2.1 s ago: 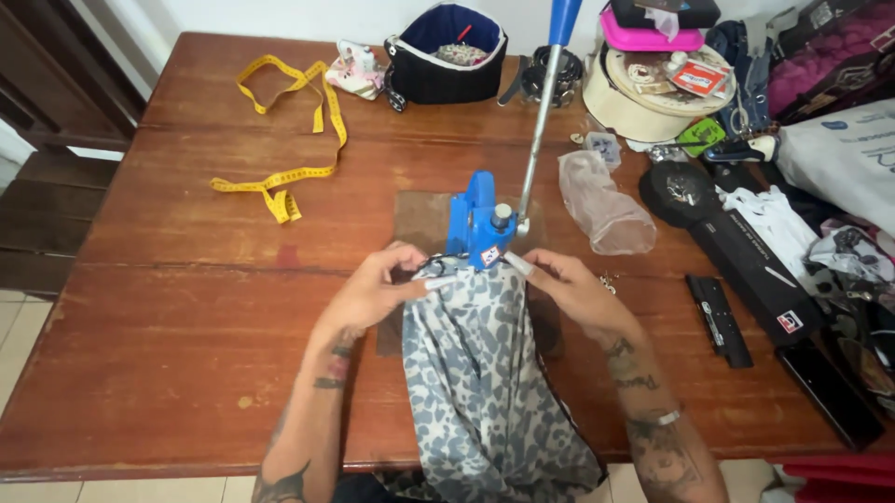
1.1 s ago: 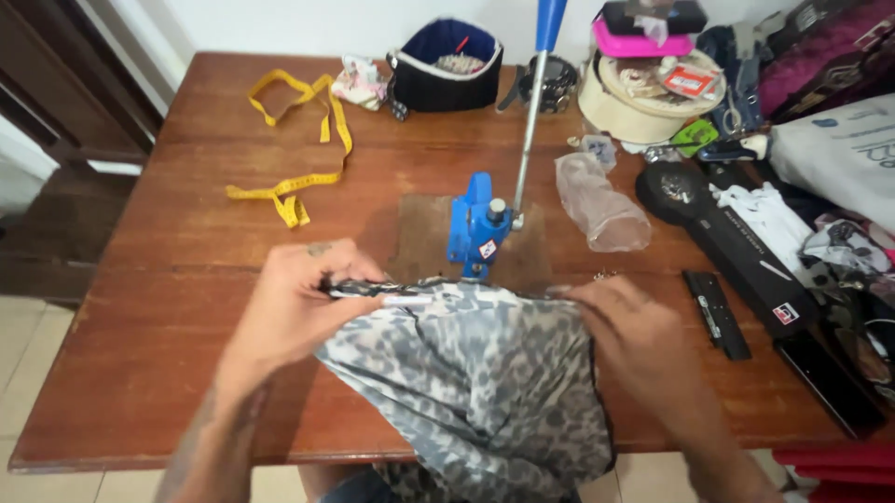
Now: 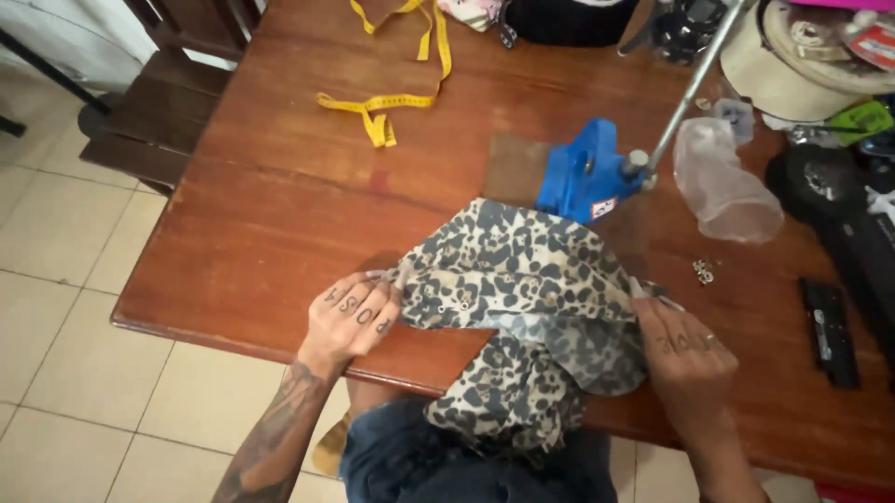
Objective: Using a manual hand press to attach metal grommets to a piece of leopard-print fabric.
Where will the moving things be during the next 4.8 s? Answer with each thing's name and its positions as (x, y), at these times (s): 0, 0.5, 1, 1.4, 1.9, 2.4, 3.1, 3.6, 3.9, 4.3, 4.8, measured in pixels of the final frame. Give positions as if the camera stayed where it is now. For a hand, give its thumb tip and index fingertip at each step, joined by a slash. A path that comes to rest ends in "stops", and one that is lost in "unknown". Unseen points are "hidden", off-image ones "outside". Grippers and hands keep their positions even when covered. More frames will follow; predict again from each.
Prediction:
leopard-print fabric: (520, 307) (517, 303) (536, 349) (535, 348) (541, 350) (545, 342) (542, 323) stops
left hand: (396, 280)/(398, 290) (406, 282)/(424, 267) (454, 326)/(454, 330) (464, 300)/(473, 314) (467, 286)/(474, 302) (492, 272)/(496, 286) (548, 239)/(536, 229) (542, 205)/(543, 201) (536, 209)/(535, 205) (538, 216)/(532, 210) (538, 217)/(530, 211)
right hand: (639, 304)/(638, 299) (624, 312)/(613, 313) (695, 342)/(684, 335) (685, 370)/(681, 332) (613, 306)/(600, 311) (606, 281)/(589, 290) (588, 241)/(580, 257) (589, 222)/(581, 234) (581, 215)/(577, 222) (586, 225)/(588, 235) (583, 225)/(590, 234)

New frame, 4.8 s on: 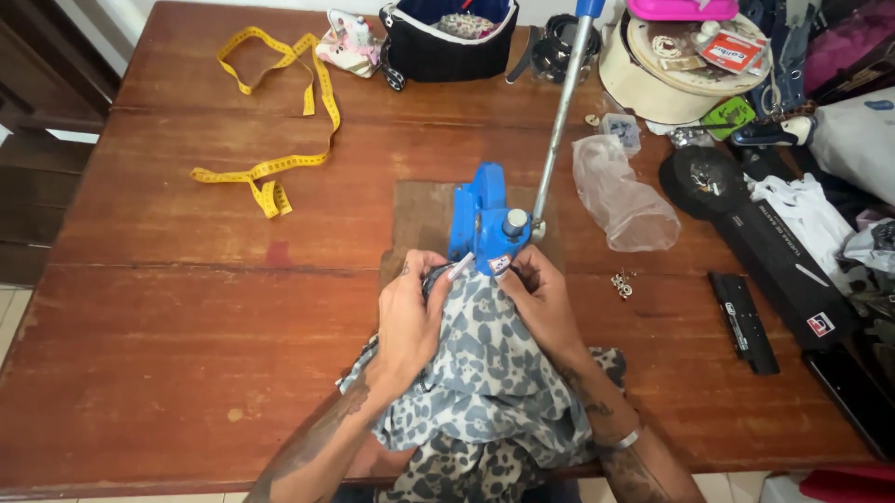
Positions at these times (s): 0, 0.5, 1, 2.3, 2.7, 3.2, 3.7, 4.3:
leopard-print fabric: (480, 377) (480, 377) (473, 381) (489, 403) (497, 405) (481, 415) (483, 410) (489, 423)
small metal grommet: hidden hidden hidden hidden hidden (542, 286) (477, 281) (483, 287)
left hand: (451, 274)/(443, 268) (444, 277)/(434, 250) (466, 305)/(469, 240) (414, 381)/(407, 362) (404, 374)/(404, 358) (403, 382)/(408, 362) (401, 380)/(406, 360) (427, 391)/(423, 348)
right hand: (499, 270)/(509, 277) (497, 271)/(509, 277) (494, 271)/(505, 275) (647, 299)/(667, 297) (618, 295)/(630, 288) (567, 297)/(565, 288) (495, 281)/(497, 266) (524, 321)/(522, 299)

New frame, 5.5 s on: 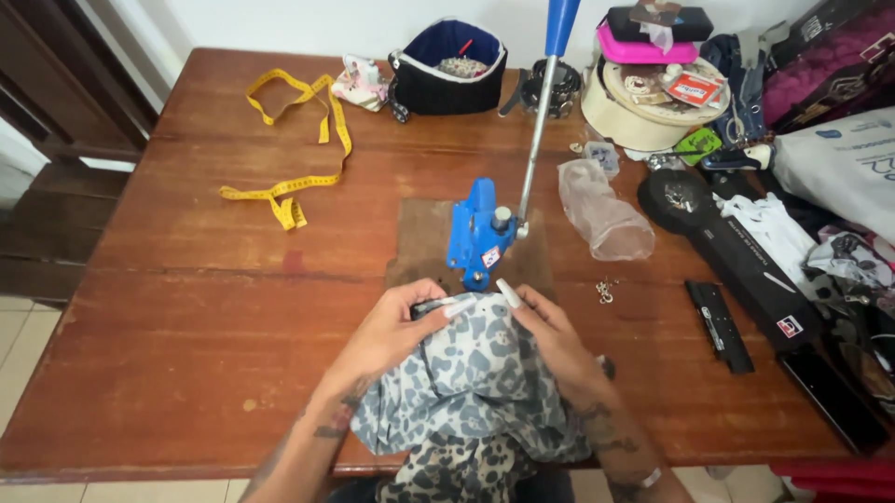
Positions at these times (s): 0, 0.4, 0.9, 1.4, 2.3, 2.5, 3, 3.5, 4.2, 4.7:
leopard-print fabric: (473, 388) (470, 376) (470, 372) (473, 380) (471, 378) (472, 383) (474, 385) (477, 382) (449, 373) (451, 374)
blue-handled metal press lever: (541, 109) (541, 109) (541, 109) (541, 109) (541, 109) (541, 109) (541, 109) (547, 101) (503, 324) (509, 323)
left hand: (450, 308)/(448, 308) (443, 273)/(440, 277) (441, 269)/(438, 273) (447, 283)/(442, 279) (451, 299)/(490, 285) (451, 300)/(491, 285) (448, 305)/(487, 284) (417, 302)/(482, 277) (423, 308)/(483, 281) (425, 304)/(482, 279)
right hand: (514, 298)/(504, 308) (512, 279)/(502, 289) (506, 276)/(502, 288) (501, 279)/(499, 287) (496, 278)/(491, 286) (497, 279)/(492, 287) (509, 294)/(511, 255) outside (501, 451)/(520, 455) (475, 444)/(488, 457)

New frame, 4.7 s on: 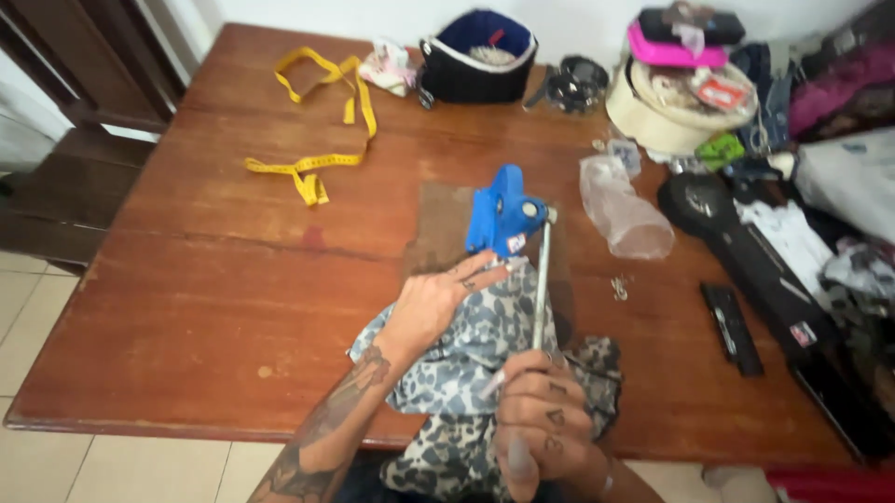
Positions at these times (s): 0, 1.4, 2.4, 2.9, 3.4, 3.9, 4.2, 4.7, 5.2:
leopard-print fabric: (468, 366) (497, 374) (490, 366) (482, 389) (488, 385) stops
blue-handled metal press lever: (540, 314) (588, 102) stops
left hand: (447, 295)/(506, 274) (471, 290)/(504, 278) (444, 275)/(439, 287) (443, 325)/(436, 306) (411, 339)/(413, 344) (421, 339)/(421, 344) stops
right hand: (504, 428)/(512, 443) (583, 160)/(572, 152) (524, 287)/(520, 299) (514, 347)/(509, 336) (662, 296)/(674, 302) (635, 285)/(649, 288) (625, 287)/(623, 293) (580, 262)/(585, 254) (529, 255)/(536, 245)

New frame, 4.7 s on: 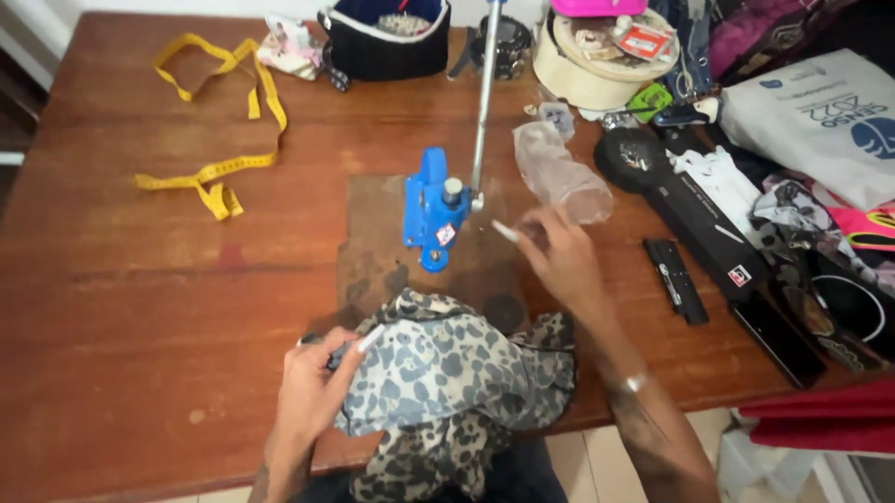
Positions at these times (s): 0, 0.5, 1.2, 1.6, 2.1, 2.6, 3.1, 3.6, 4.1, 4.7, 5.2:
leopard-print fabric: (445, 380) (443, 375) (445, 380) (442, 381) (439, 381) (428, 393) (459, 422) (439, 399) (438, 379) (441, 370) (441, 370)
small metal grommet: hidden hidden (469, 240) (429, 256) (421, 258) (432, 262) (432, 262) (432, 262) hidden hidden hidden
left hand: (361, 342)/(363, 351) (362, 342)/(365, 351) (361, 341)/(368, 348) (364, 344)/(370, 348) (364, 342)/(371, 350) (371, 334)/(378, 336) (343, 347)/(351, 349) (382, 312)/(381, 322) (414, 278)/(416, 286) (405, 251)/(403, 263) (406, 253)/(403, 265)
right hand: (519, 236)/(524, 227) (468, 234)/(476, 222) (489, 238)/(494, 231) (454, 257)/(456, 248) (443, 253)/(441, 242) (473, 336)/(460, 316) (619, 385)/(610, 383) (468, 325)/(467, 335) (464, 272)/(457, 285) (462, 248)/(456, 259) (462, 251)/(455, 262)

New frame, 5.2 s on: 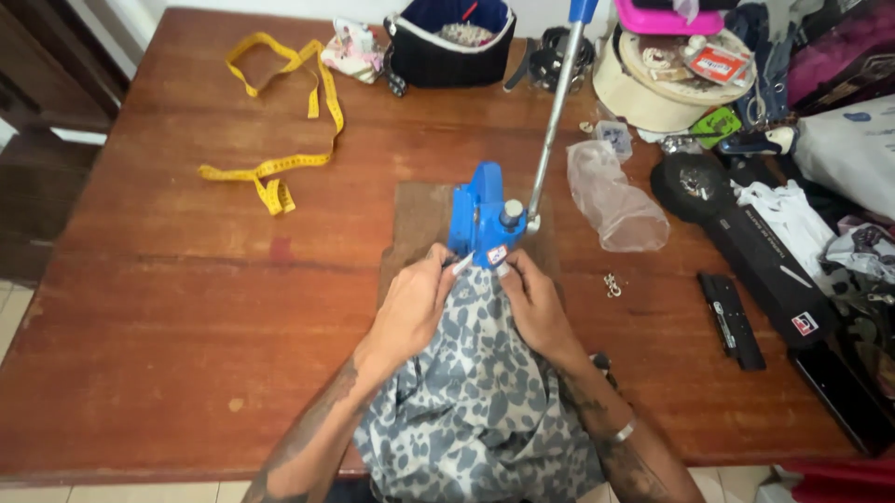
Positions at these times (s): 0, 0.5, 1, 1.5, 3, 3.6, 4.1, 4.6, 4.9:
leopard-print fabric: (478, 384) (480, 383) (479, 385) (478, 388) (483, 391) (463, 396) (461, 393) (485, 393) (487, 393)
blue-handled metal press lever: (564, 81) (564, 81) (564, 81) (564, 81) (549, 227) (521, 352) (521, 348) (579, 101) (562, 82)
left hand: (452, 263)/(448, 275) (455, 277)/(448, 278) (450, 291)/(467, 277) (445, 298)/(484, 279) (415, 292)/(480, 276) (428, 298)/(481, 277) stops
right hand: (507, 264)/(498, 274) (499, 268)/(496, 275) (495, 262)/(488, 273) (491, 260)/(478, 267) (666, 141)/(593, 216) (478, 482)/(502, 475) (500, 470)/(501, 477) outside outside

